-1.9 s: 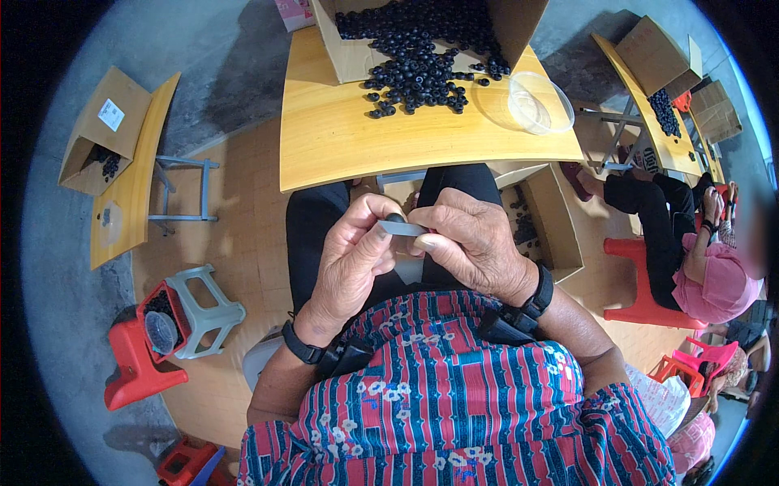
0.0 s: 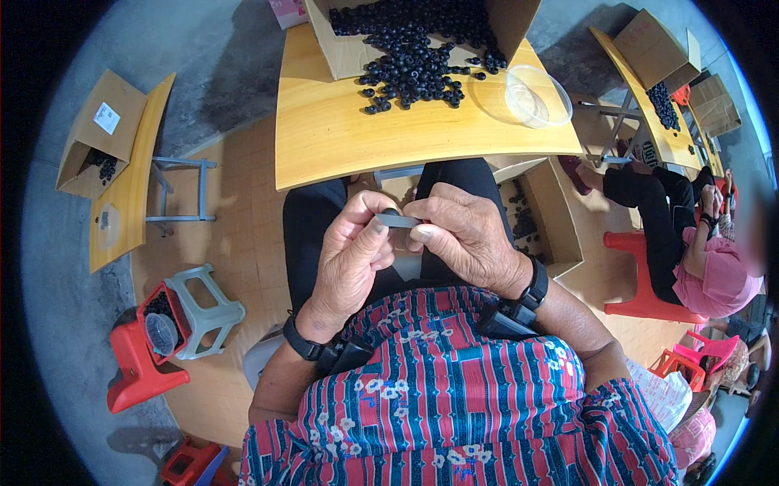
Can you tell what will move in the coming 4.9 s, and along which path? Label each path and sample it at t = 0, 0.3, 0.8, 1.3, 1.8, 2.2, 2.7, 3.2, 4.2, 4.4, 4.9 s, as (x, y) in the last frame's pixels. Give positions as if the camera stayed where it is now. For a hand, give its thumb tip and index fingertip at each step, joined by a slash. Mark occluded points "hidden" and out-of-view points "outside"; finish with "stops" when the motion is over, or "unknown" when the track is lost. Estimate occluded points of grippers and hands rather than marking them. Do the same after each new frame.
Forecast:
small knife with pink handle: hidden (408, 221) (420, 191) (431, 217) (429, 223) (437, 234) (448, 228) (453, 200) (467, 184) (471, 187) (421, 224)
small black plastic cap: (370, 111) (370, 111) (370, 111) (370, 111) (370, 111) (370, 111) (370, 111) (370, 111) (366, 113) (368, 118) (386, 229)
left hand: (376, 218)/(391, 216) (376, 217)/(391, 216) (376, 218)/(395, 216) (379, 213)/(395, 203) (382, 207)/(403, 204) (387, 212)/(400, 208) (387, 215)/(390, 208) (391, 211)/(395, 203) (367, 124)/(362, 107) (369, 124)/(364, 113) (369, 236)/(381, 214)

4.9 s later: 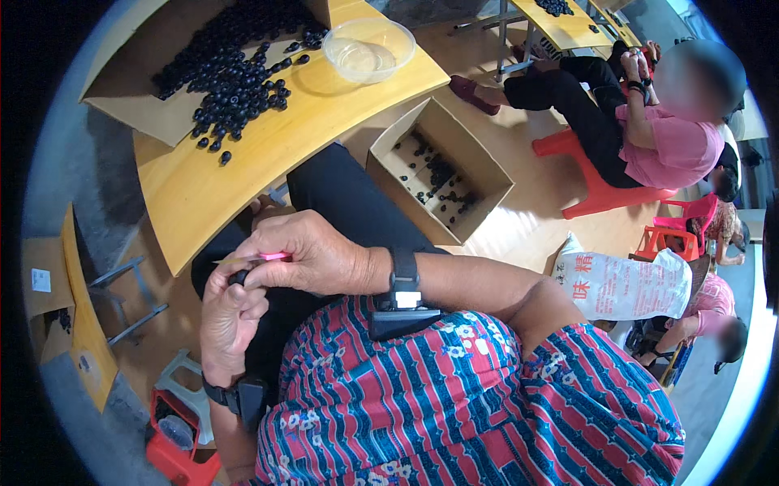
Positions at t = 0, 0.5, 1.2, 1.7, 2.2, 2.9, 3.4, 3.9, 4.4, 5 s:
small knife with pink handle: (265, 258) (272, 249) (263, 245) (251, 280) (249, 280) (249, 280) (247, 276) (268, 235) (263, 264) (250, 242)
small black plastic cap: (239, 278) (246, 272) (234, 278) (215, 291) (215, 293) (211, 297) (211, 293) (216, 285) (222, 276) (212, 285)
left hand: (234, 289)/(245, 258) (243, 278)/(267, 246) (236, 273)/(248, 257) (222, 292)/(236, 275) (224, 294)/(234, 274) (220, 297)/(234, 275) (221, 295)/(235, 277) (218, 284)/(233, 266) (228, 273)/(238, 261) (222, 284)/(229, 266)
right hand: (253, 291)/(238, 263) (261, 280)/(250, 262) (257, 281)/(238, 254) (261, 285)/(255, 266) (261, 288)/(254, 268) (260, 289)/(251, 269) (259, 283)/(253, 266) (255, 281)/(229, 240) (259, 271)/(227, 258) (253, 264)/(236, 240)

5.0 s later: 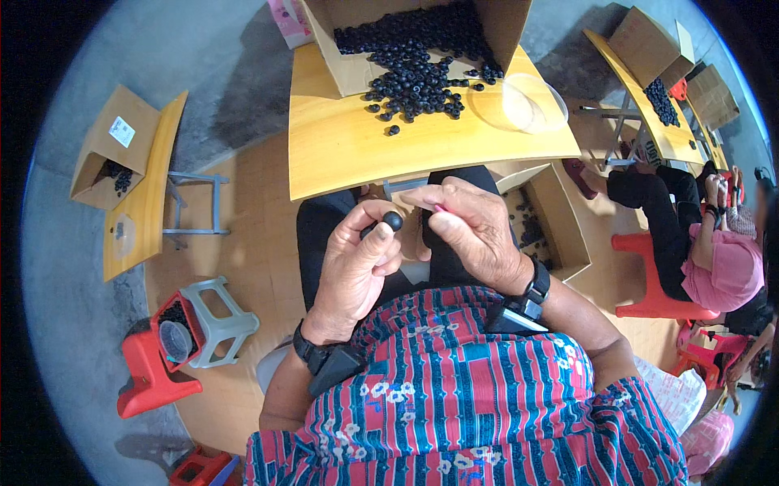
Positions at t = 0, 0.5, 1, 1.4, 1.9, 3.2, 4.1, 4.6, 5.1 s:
small knife with pink handle: (430, 207) (415, 239) (414, 238) (412, 235) (444, 217) (416, 232) (448, 189) (452, 184) (441, 203)
small black plastic cap: (393, 130) (393, 130) (393, 130) (393, 130) (393, 130) (393, 130) (393, 130) (388, 136) (402, 211)
left hand: (383, 228)/(393, 217) (388, 238)/(398, 225) (389, 241)/(399, 227) (392, 238)/(398, 228) (387, 225)/(396, 219) (389, 233)/(395, 223) (385, 136)/(385, 131) (392, 143)/(383, 135) (382, 206)/(411, 207)
right hand: (424, 226)/(415, 199) (418, 252)/(417, 223) (417, 252)/(416, 224) (419, 247)/(416, 222) (412, 241)/(406, 210) (419, 245)/(423, 224) (456, 199)/(450, 201) (460, 194)/(453, 195) (410, 229)/(400, 193)

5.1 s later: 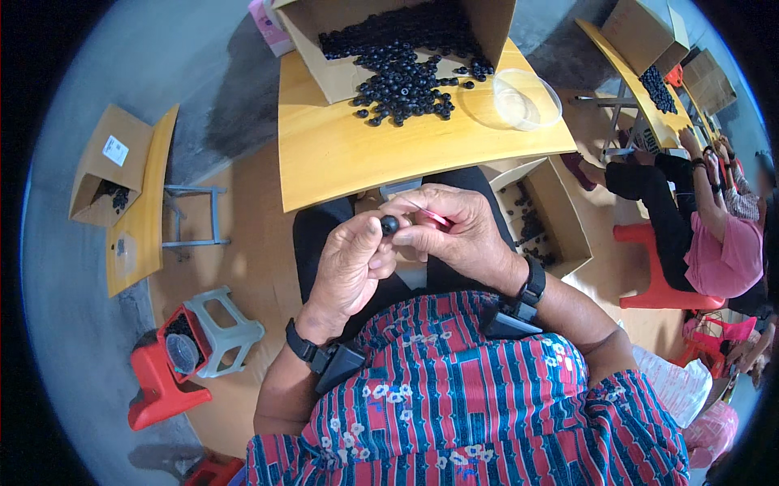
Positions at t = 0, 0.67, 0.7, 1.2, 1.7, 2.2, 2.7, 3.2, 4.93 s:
small knife with pink handle: (427, 214) (429, 236) (429, 235) (396, 265) (397, 262) (396, 260) (396, 258) (393, 255) (413, 251)
small black plastic cap: (388, 225) (373, 252) (369, 251) (369, 259) (372, 258) (373, 257) (374, 255) (372, 252) (375, 248)
left hand: (369, 221)/(400, 218) (360, 244)/(385, 236) (357, 244)/(380, 236) (351, 260)/(373, 246) (359, 263)/(376, 245) unknown
right hand: (398, 242)/(386, 207) (396, 270)/(393, 229) (399, 270)/(396, 229) (405, 280)/(401, 257) (404, 277)/(403, 250) (405, 274)/(401, 246) (404, 273)/(400, 246) (403, 270)/(398, 244) (390, 260)/(378, 233)

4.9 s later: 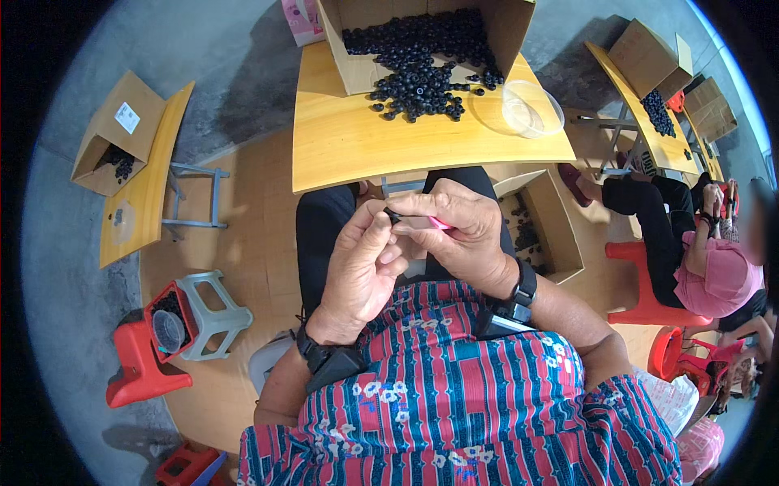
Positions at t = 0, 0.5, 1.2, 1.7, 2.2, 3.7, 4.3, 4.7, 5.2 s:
small knife with pink handle: (426, 224) (432, 214) (594, 198) (561, 190) (516, 180) (425, 227) (408, 238) (407, 243) (405, 245)
small black plastic cap: (392, 215) (398, 212) (521, 215) hidden hidden hidden hidden hidden hidden
small black plastic cap: (377, 107) (377, 107) (377, 107) (377, 107) (376, 111) (402, 236) (382, 226) (386, 233) (386, 238)
left hand: (375, 218)/(395, 209) (387, 208)/(407, 203) (523, 187)/(530, 197) (502, 184)/(507, 177) (372, 124)/(374, 107) (392, 238)/(406, 222) (371, 238)/(385, 216) (375, 246)/(387, 225) (380, 249)/(387, 232)
right hand: (402, 232)/(395, 203) (414, 221)/(408, 200) (572, 193)/(577, 175) (539, 186)/(540, 172) (494, 180)/(492, 166) (411, 253)/(400, 224) (421, 245)/(422, 231) (419, 253)/(424, 234) (417, 256)/(422, 237)

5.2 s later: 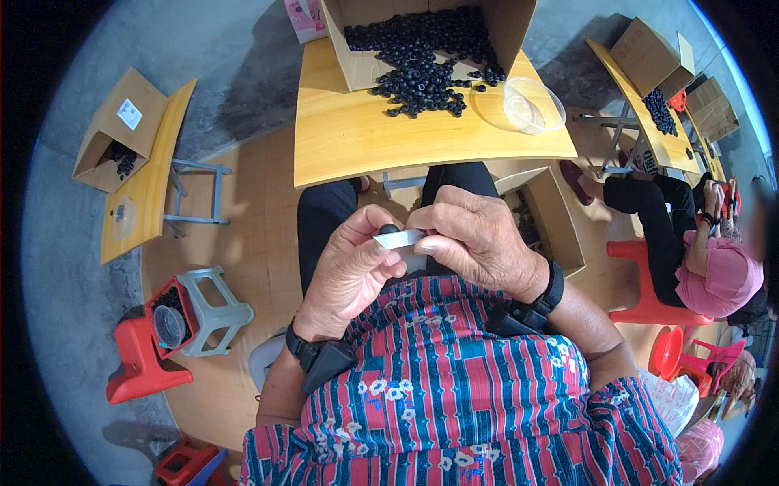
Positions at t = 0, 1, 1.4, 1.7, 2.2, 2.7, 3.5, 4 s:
small knife with pink handle: (407, 238) (405, 238) (406, 233) (414, 191) (427, 225) (434, 222) (408, 230) (407, 231)
small black plastic cap: (388, 231) (390, 231) (389, 228) (402, 243) (394, 219) (386, 215) (386, 221) hidden
left hand: (382, 242)/(389, 226) (384, 244)/(392, 227) (385, 241)/(393, 224) (394, 242)/(402, 232) (382, 227)/(391, 212) (380, 223)/(388, 212) (383, 234)/(390, 216) unknown
right hand: (419, 249)/(424, 230) (419, 250)/(421, 231) (418, 245)/(420, 227) (423, 214)/(423, 200) (408, 240)/(395, 205) (419, 239)/(418, 217) (412, 243)/(415, 219) (411, 245)/(419, 223)

